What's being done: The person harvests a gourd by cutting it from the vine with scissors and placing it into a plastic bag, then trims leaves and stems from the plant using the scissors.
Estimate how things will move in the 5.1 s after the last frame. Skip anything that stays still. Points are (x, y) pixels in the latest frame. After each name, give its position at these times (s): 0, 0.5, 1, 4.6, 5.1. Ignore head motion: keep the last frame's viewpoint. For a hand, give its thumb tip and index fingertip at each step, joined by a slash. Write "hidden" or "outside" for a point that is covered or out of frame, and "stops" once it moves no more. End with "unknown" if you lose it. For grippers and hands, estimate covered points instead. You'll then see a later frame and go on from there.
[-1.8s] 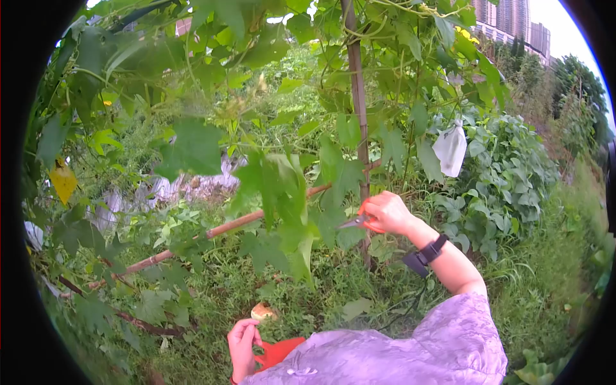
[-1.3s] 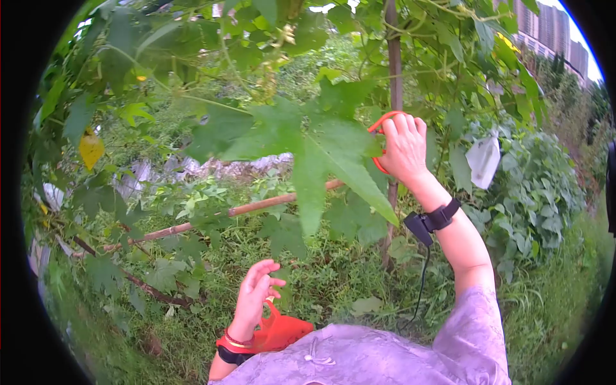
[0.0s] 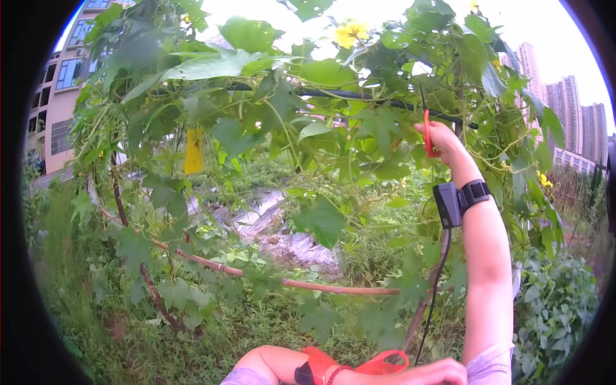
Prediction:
orange-handled scissors: (426, 123) (315, 114) (269, 137) (226, 207) (231, 73)
red plastic bag: (371, 367) (271, 362) (216, 352) hidden hidden
green lobed leaf: hidden hidden hidden (218, 185) (256, 316)
left hand: outside/(470, 371) outside (255, 348)/(267, 343) (184, 351)/(188, 349) (189, 351)/(194, 349)
right hand: (414, 127)/(418, 131) (301, 127)/(330, 113) (271, 144)/(292, 133) (229, 215)/(232, 212) (221, 97)/(229, 88)

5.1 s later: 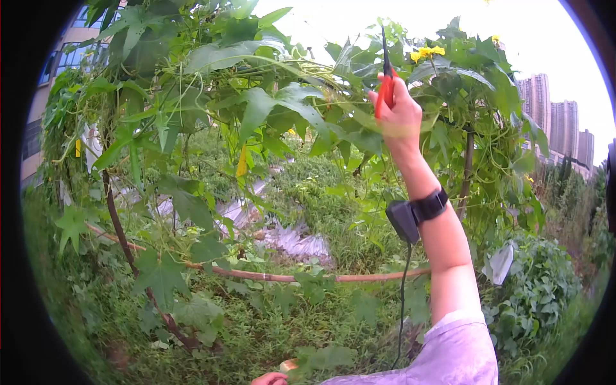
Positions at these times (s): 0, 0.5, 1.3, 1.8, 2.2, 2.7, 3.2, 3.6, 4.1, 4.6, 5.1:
orange-handled scissors: (387, 79) (381, 97) (345, 279) (326, 215) (312, 133) (318, 133) (318, 170) (316, 150) (302, 166) (340, 186) (341, 156)
red plastic bag: hidden hidden outside outside outside outside (229, 378) outside outside outside outside
green lobed leaf: (313, 323) (319, 364) stops
dark green leaf: (358, 65) (355, 68) (321, 273) hidden hidden hidden hidden hidden hidden hidden hidden
left hand: (282, 381)/(285, 376) (282, 383)/(284, 379) (291, 383)/(294, 378) (289, 383)/(293, 378) (263, 383)/(266, 380) (263, 374)/(265, 372) (263, 373)/(266, 370) (265, 375)/(268, 373) (258, 377)/(261, 374) (269, 373)/(273, 371) (263, 374)/(266, 372)
right hand: (368, 99)/(377, 92) (366, 95)/(375, 84) (341, 281)/(343, 279) (313, 217)/(325, 216) (297, 129)/(311, 141) (306, 129)/(320, 141) (310, 174)/(327, 174) (301, 150)/(320, 155) (298, 177)/(313, 179) (329, 180)/(331, 193) (333, 149)/(349, 157)

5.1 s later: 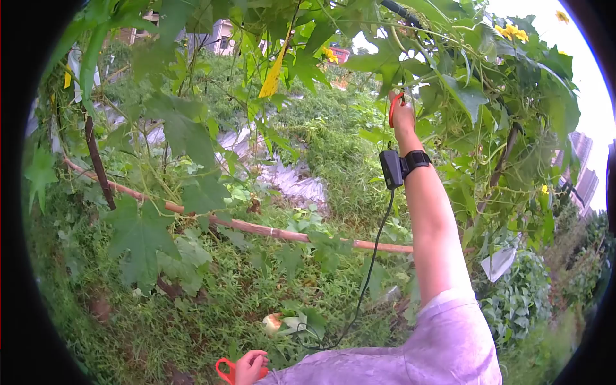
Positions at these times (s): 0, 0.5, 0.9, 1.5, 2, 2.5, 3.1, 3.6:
orange-handled scissors: (394, 104) (402, 100) (356, 151) (333, 41) (327, 159) (346, 220) (384, 279) (497, 265)
red plastic bag: (226, 371) (223, 372) (220, 375) (216, 371) (216, 377) (224, 367) (281, 363) (314, 351)
green lobed leaf: (383, 64) (386, 66) (362, 133) (362, 170) (357, 157) (359, 200) hidden hidden
left hand: (263, 356)/(266, 352) (261, 355)/(264, 351) (257, 356)/(261, 352) (251, 355)/(254, 351) (246, 356)/(250, 352) (253, 355)/(257, 352) (289, 350)/(293, 348) (345, 353)/(347, 351)
right hand: (389, 93)/(400, 107) (396, 89)/(402, 100) (344, 150)/(359, 153) (333, 40)/(353, 40) (327, 162)/(338, 160) (347, 220)/(355, 223) (383, 282)/(388, 284) (493, 259)/(492, 261)

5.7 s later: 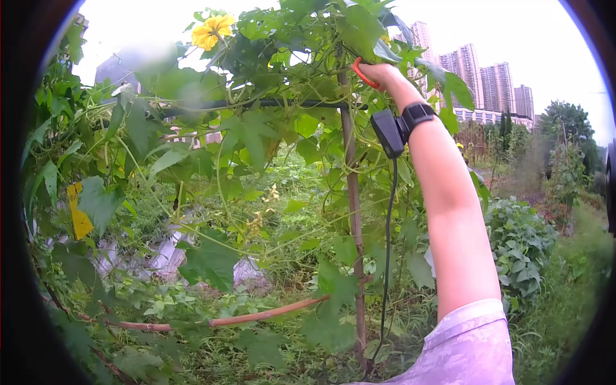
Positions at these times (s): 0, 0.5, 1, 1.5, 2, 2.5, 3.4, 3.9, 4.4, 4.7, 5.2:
orange-handled scissors: hidden hidden (447, 98) (497, 207) (360, 132) (369, 320) (475, 244) (449, 111) (439, 94) (470, 113) (501, 164)
red plastic bag: hidden hidden hidden hidden (291, 379) outside outside (368, 377) (382, 369) (390, 363) (388, 362)
large broad green leaf: (366, 31) (378, 43) (399, 67) (385, 92) (372, 128) (366, 280) hidden hidden hidden hidden hidden
large leaf with pale underside: hidden hidden hidden hidden hidden hidden (459, 96) (459, 96) (460, 94) (470, 145) (472, 169)

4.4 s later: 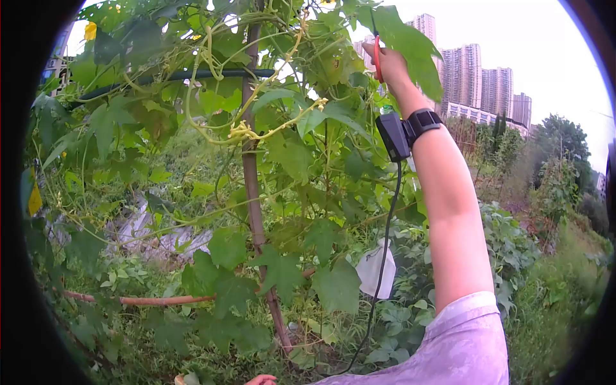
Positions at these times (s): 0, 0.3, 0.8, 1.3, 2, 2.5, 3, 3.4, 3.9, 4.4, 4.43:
orange-handled scissors: (376, 52) (417, 76) (475, 167) (443, 168) (511, 251) (437, 358) (429, 233) (415, 200) (438, 277) (450, 293) (444, 296)
large leaf with pale underside: (410, 50) (414, 128) (429, 167) (434, 187) (473, 243) outside hidden hidden hidden hidden hidden
pointed leaf with pale underside: hidden hidden hidden hidden hidden hidden (416, 168) (416, 168) (438, 237) (417, 318) (417, 318)
left hand: (271, 381)/(274, 377) (270, 377)/(273, 372) (301, 376)/(304, 373) (330, 384)/(332, 381) outside outside outside outside/(352, 383) stops
right hand: (362, 45)/(371, 59) (401, 80)/(413, 82) (468, 172)/(473, 171) (440, 147)/(445, 149) (502, 248)/(501, 247) (439, 359)/(443, 355) (424, 233)/(424, 234) (411, 200)/(411, 206) (435, 274)/(434, 276) (444, 297)/(440, 301) (440, 300)/(436, 304)

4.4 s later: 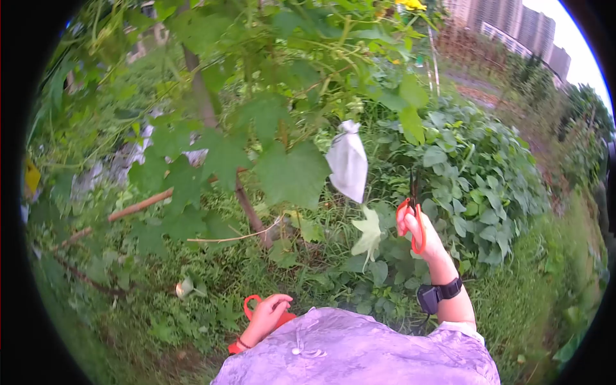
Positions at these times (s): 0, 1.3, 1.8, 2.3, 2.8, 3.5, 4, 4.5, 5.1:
orange-handled scissors: (413, 212) (317, 179) (342, 229) (309, 182) (374, 298) (319, 226) (317, 205) (304, 195) (321, 203)
red plastic bag: (274, 317) (240, 333) (252, 322) (267, 321) (275, 320) (286, 305) (268, 322) (254, 308) (262, 307)
rounded green leaf: (292, 174) (297, 193) hidden hidden hidden hidden hidden hidden hidden
left hand: (283, 303)/(288, 299) (246, 318)/(250, 314) (250, 315)/(254, 311) (266, 312)/(270, 309) (267, 309)/(271, 306) (279, 305)/(282, 301) (264, 307)/(268, 303) (247, 306)/(250, 303) (261, 292)/(265, 289)
right hand: (404, 216)/(400, 220) (325, 180)/(328, 174) (338, 233)/(352, 229) (315, 188)/(324, 186) (372, 296)/(381, 297) (321, 224)/(324, 223) (310, 203)/(322, 212) (297, 192)/(306, 201) (308, 206)/(318, 203)

